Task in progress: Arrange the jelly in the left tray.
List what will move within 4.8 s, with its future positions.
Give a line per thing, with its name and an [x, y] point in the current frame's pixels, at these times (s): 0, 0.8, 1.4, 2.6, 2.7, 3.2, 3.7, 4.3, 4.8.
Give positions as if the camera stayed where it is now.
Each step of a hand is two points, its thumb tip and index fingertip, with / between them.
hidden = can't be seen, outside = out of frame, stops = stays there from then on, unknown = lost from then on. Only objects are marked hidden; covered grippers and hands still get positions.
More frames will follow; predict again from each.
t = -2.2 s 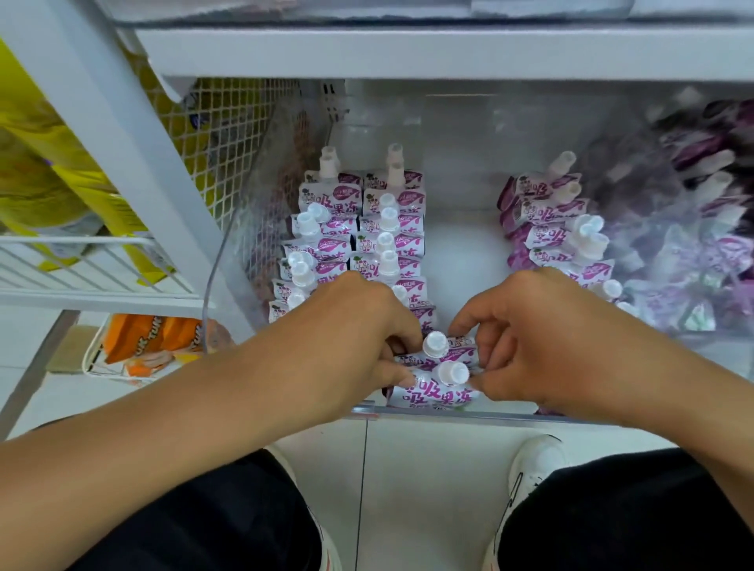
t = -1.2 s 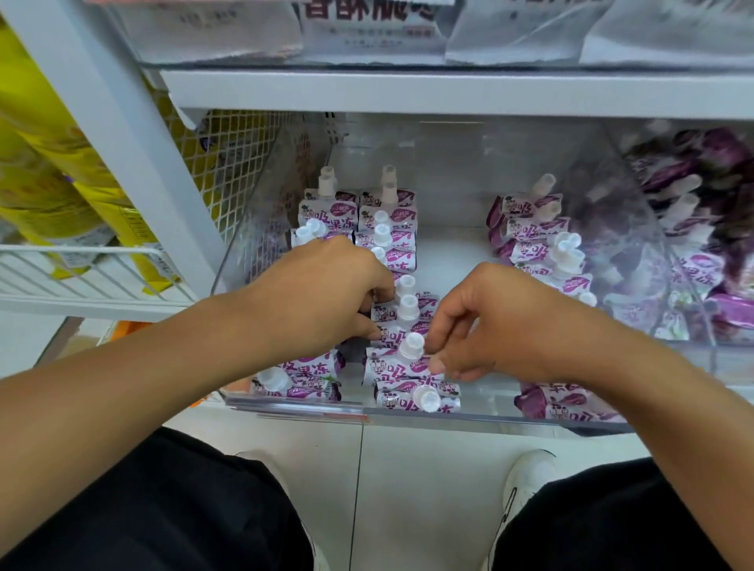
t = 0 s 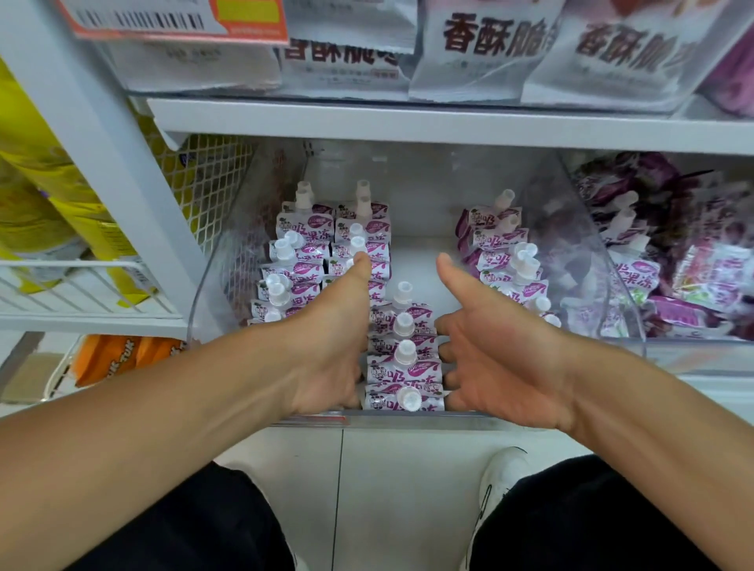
purple spouted jelly pouch: [371, 291] [357, 292] [377, 291] [396, 290] [396, 290] [396, 290] [397, 289] stops
purple spouted jelly pouch: [363, 270] [357, 265] [372, 262] [395, 267] [395, 267] [395, 267] [396, 269] [403, 269] [402, 271]
purple spouted jelly pouch: [360, 251] [360, 251] [360, 251] [360, 251] [360, 251] [360, 251] [396, 252] stops
purple spouted jelly pouch: [363, 230] [363, 230] [363, 230] [364, 235] [363, 234] [392, 224] [394, 230] stops
purple spouted jelly pouch: [363, 211] [363, 211] [363, 211] [359, 213] [359, 214] [385, 202] [393, 211] stops
left hand: [377, 255]/[405, 317] [289, 174]/[312, 242] [314, 174]/[328, 241] [309, 192]/[330, 225] [320, 236]/[333, 237] [347, 183]/[344, 208] [343, 188]/[386, 216] [354, 169]/[375, 223] [353, 195]/[363, 244]
right hand: [432, 269]/[398, 331] [360, 258]/[371, 238] [374, 279]/[370, 236] [353, 204]/[361, 176] [343, 223]/[348, 186] [380, 205]/[380, 184] [428, 175]/[399, 216] [437, 163]/[410, 216] [454, 199]/[415, 255]

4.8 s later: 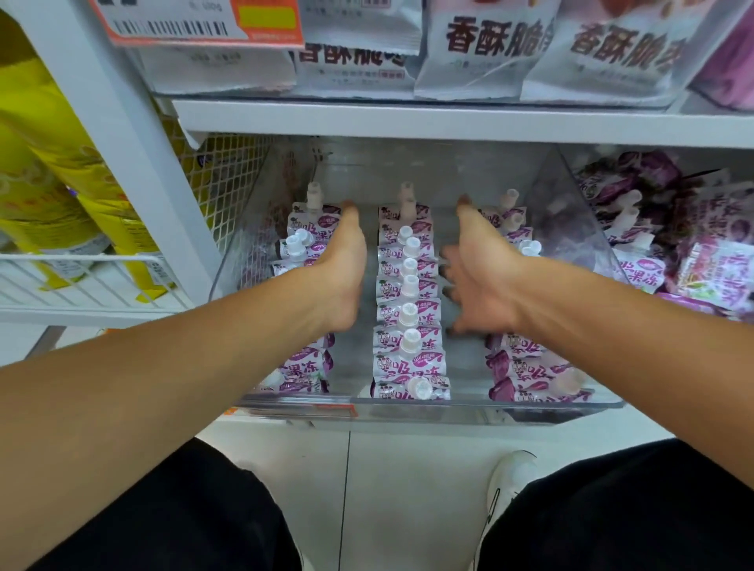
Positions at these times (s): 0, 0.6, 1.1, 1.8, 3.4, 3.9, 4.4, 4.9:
purple spouted jelly pouch: [409, 363] [409, 362] [409, 367] [409, 367] [414, 367] [410, 365] [400, 297] [400, 297]
purple spouted jelly pouch: [408, 337] [408, 338] [408, 340] [410, 343] [413, 343] [410, 340] [400, 274] [400, 274]
purple spouted jelly pouch: [408, 312] [408, 314] [408, 315] [412, 318] [411, 318] [409, 313] [400, 256] [400, 256]
left hand: [361, 194]/[370, 243] [386, 224]/[403, 286] [373, 238]/[364, 252] [364, 178]/[388, 218] unknown
right hand: [458, 197]/[421, 253] [448, 235]/[435, 299] [454, 221]/[407, 274] [456, 176]/[438, 221] [444, 256]/[430, 330] unknown

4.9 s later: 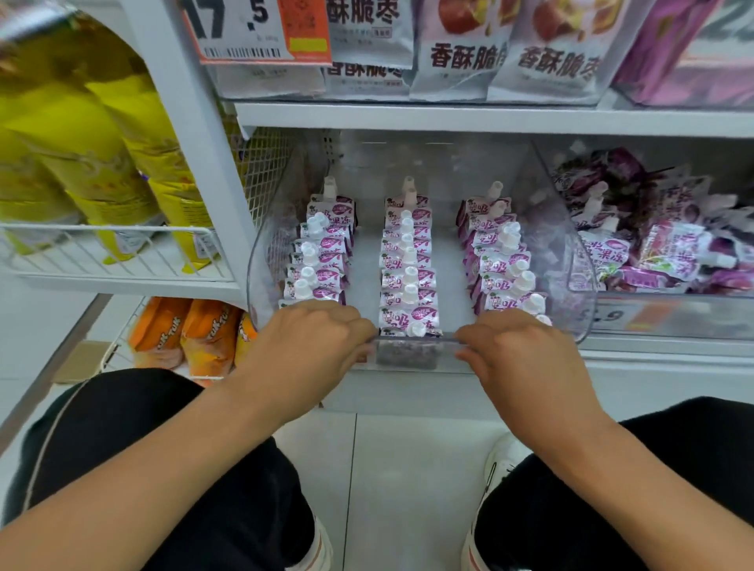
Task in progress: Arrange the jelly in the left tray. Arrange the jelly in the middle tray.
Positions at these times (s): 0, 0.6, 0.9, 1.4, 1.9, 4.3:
clear plastic tray: [418, 265] [410, 236] [413, 238] [398, 235] stops
clear plastic tray with 5.9 price tag: [660, 247] [660, 247] [660, 247] [625, 244] [619, 248] outside
left hand: [366, 352]/[356, 350] [367, 275]/[353, 282] [369, 285]/[356, 292] [661, 327]/[637, 285] [617, 289]/[622, 293] unknown
right hand: [472, 367]/[478, 366] [451, 291]/[469, 297] [457, 308]/[471, 311] [718, 322]/[722, 265] [722, 302]/[737, 305] [739, 366]/[669, 335]

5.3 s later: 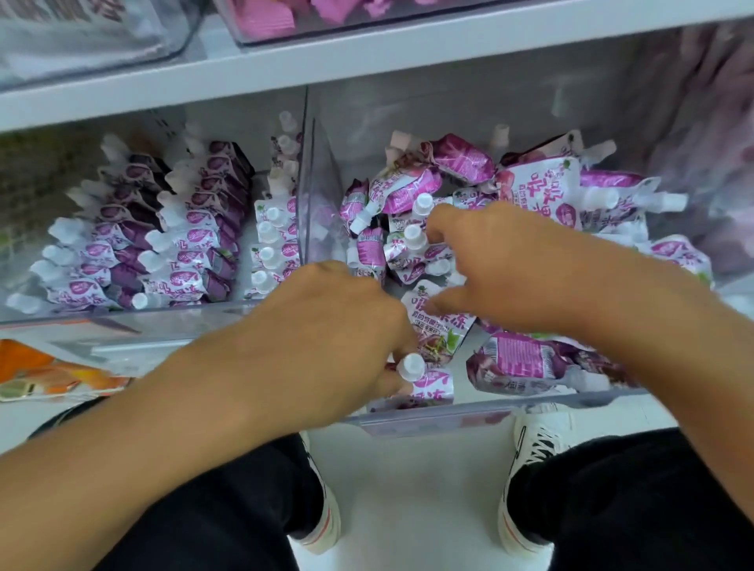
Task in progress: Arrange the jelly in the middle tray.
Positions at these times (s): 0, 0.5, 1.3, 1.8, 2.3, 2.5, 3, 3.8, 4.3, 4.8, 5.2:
purple spouted jelly pouch: [421, 386] [413, 389] [397, 394] stops
purple spouted jelly pouch: [436, 320] [415, 325] [381, 354] [392, 360] [380, 368] [376, 373] [398, 365] [398, 365] [398, 365] [398, 365] [405, 366]
purple spouted jelly pouch: [418, 255] [418, 255] [418, 255] [427, 318] [415, 335] [415, 335] [415, 335] [458, 335] [483, 328] [471, 338] [426, 264]
purple spouted jelly pouch: hidden hidden hidden hidden hidden hidden [396, 279] [408, 280] [425, 273] [410, 328] [410, 336]
right hand: [423, 306]/[434, 239] [434, 311]/[436, 245] [444, 289]/[437, 280] [413, 299]/[436, 304] [388, 263]/[345, 256] [387, 255]/[376, 257] [462, 279]/[434, 267] [445, 372]/[446, 348] [484, 299]/[485, 307] [460, 346]/[456, 305] [445, 231]/[416, 216]

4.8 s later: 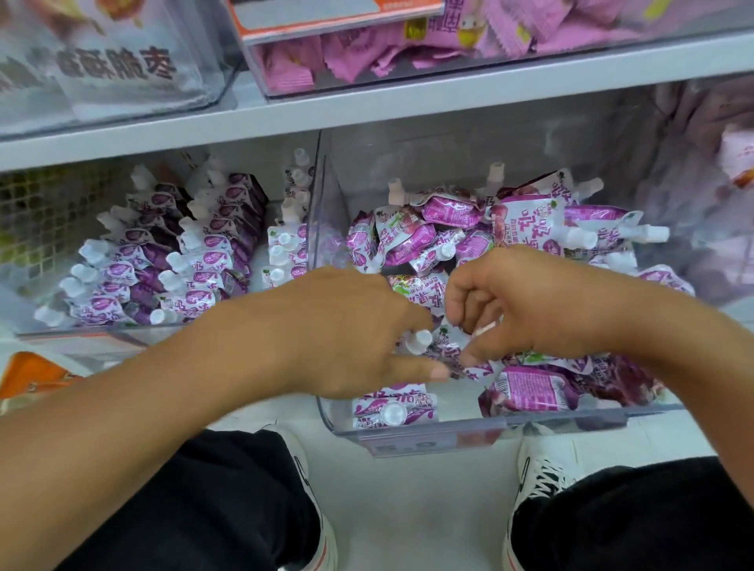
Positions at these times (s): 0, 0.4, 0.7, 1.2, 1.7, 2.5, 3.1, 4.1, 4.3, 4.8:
purple spouted jelly pouch: [462, 351] [423, 284] [388, 311] [388, 329] [388, 323] [398, 307] [375, 329] [411, 311] [415, 313] [405, 321]
purple spouted jelly pouch: [410, 347] [409, 355] [404, 354] [392, 355] [392, 355] [406, 354] [390, 352] [405, 346] [404, 343] [397, 340]
purple spouted jelly pouch: hidden hidden hidden [419, 297] [407, 289] [433, 252] [387, 300] [412, 262] [402, 268] [401, 281]
left hand: [454, 368]/[417, 345] [390, 354]/[367, 353] [404, 348]/[374, 349] [405, 300]/[381, 298] [409, 308]/[388, 302] [424, 335]/[379, 324] [376, 335]/[368, 339] [412, 363]/[364, 334] [383, 345]/[393, 335] [371, 334]/[378, 328]
right hand: [456, 364]/[453, 325] [442, 256]/[415, 242] [399, 321]/[362, 296] [423, 329]/[407, 304] [441, 296]/[440, 307] [435, 226]/[451, 225] [390, 335]/[365, 283] [396, 280]/[398, 247] [398, 290]/[353, 260] [374, 303]/[386, 296]

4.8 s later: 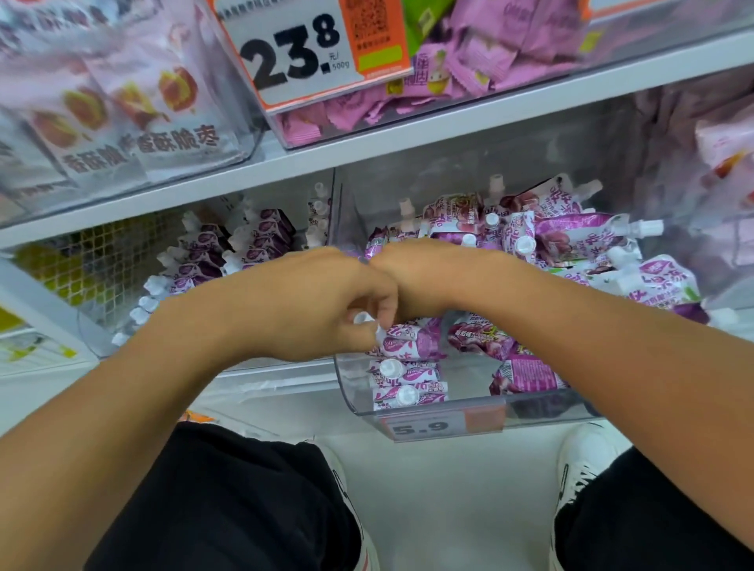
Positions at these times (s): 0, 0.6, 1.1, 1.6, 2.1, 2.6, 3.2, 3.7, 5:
purple spouted jelly pouch: [418, 323] [408, 332] [407, 325] [402, 322] [404, 320] [404, 324] stops
purple spouted jelly pouch: [412, 289] [412, 303] [422, 303] [408, 299] [407, 303] [404, 304] [411, 303] stops
purple spouted jelly pouch: hidden hidden [407, 251] [419, 267] [419, 267] [404, 271] [425, 260] [400, 270] [415, 264]
left hand: [383, 334]/[390, 329] [405, 336]/[386, 316] [401, 316]/[376, 304] [405, 300]/[378, 273] [400, 298]/[411, 285] [396, 306]/[410, 280] [407, 299]/[393, 272] [401, 286]/[384, 274] [397, 281]/[383, 279]
right hand: [389, 311]/[399, 304] [412, 317]/[386, 288] [410, 289]/[411, 287] [454, 261]/[425, 233] [455, 237]/[433, 241] [423, 293]/[366, 248] [440, 280]/[417, 258] [425, 285]/[394, 251] [448, 221]/[458, 203]

